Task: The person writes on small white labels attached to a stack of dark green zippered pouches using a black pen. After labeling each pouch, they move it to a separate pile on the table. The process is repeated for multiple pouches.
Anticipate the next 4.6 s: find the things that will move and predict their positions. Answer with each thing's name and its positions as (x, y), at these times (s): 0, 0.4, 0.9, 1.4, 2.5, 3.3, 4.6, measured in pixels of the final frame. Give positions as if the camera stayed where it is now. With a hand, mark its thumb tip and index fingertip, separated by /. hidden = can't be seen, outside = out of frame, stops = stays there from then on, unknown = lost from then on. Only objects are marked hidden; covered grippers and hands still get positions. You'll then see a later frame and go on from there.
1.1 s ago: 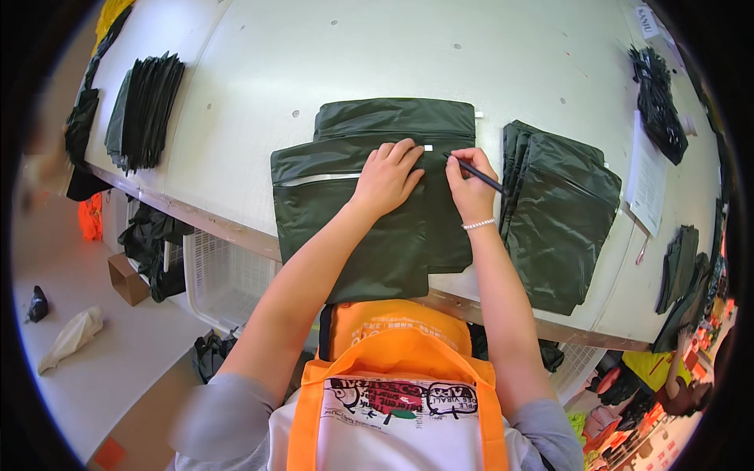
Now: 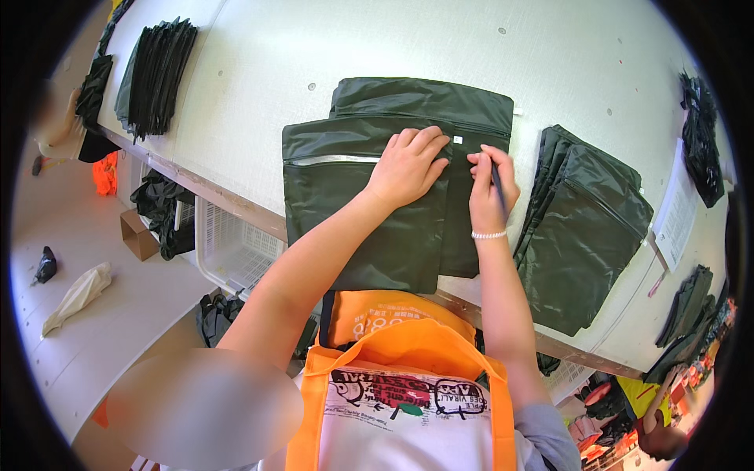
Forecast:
black pen: (497, 184) (474, 223) (608, 270) (515, 163) (515, 182) (641, 294) (505, 185)
dark green zippered pouch: (365, 206) (413, 203) (571, 251) (582, 246) (582, 246) hidden hidden
dark green zippered pouch: (436, 112) (410, 151) (385, 192) (372, 203) (373, 202) (575, 255) (583, 242)
dark green zippered pouch: hidden hidden (453, 116) (453, 116) (453, 116) (411, 175) (378, 196)
left hand: (443, 162)/(447, 140) (441, 145)/(446, 119) (452, 198)/(457, 153) (454, 166)/(460, 143) (454, 166)/(459, 144) (488, 180)/(495, 141) (464, 172)/(474, 153)
right hand: (471, 158)/(478, 156) (500, 213)/(503, 205) (620, 249)/(630, 236) (481, 142)/(486, 146) (484, 152)/(488, 158) (639, 266)/(649, 271) (483, 157)/(488, 165)

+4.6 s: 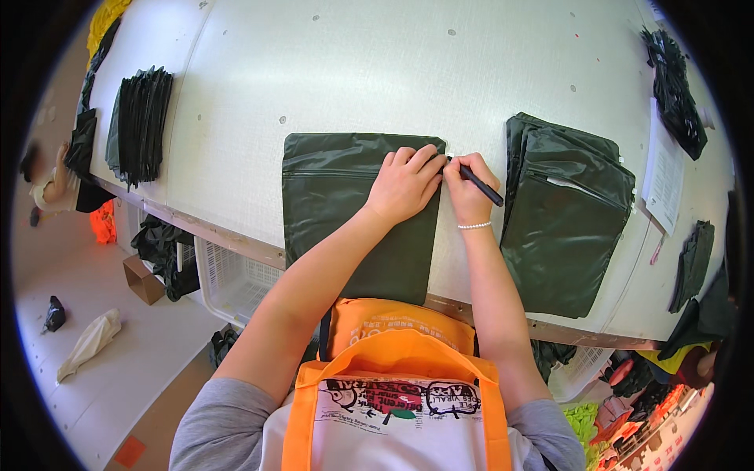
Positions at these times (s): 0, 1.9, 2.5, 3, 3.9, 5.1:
black pen: (478, 184) (548, 228) hidden hidden (360, 139) (677, 221)
stack of dark green pouches: (563, 212) (440, 206) (387, 210) (244, 198) (160, 130) (194, 62)
left hand: (436, 178)/(442, 158) (393, 150)/(389, 129) (339, 230)/(350, 227) (251, 190)/(247, 164) (127, 119)/(119, 109) (658, 168)/(645, 184)
right hand: (452, 160)/(459, 167) (517, 233)/(545, 221) (462, 173)/(496, 145) (346, 163)/(350, 111) (353, 136)/(371, 94) (677, 211)/(675, 195)

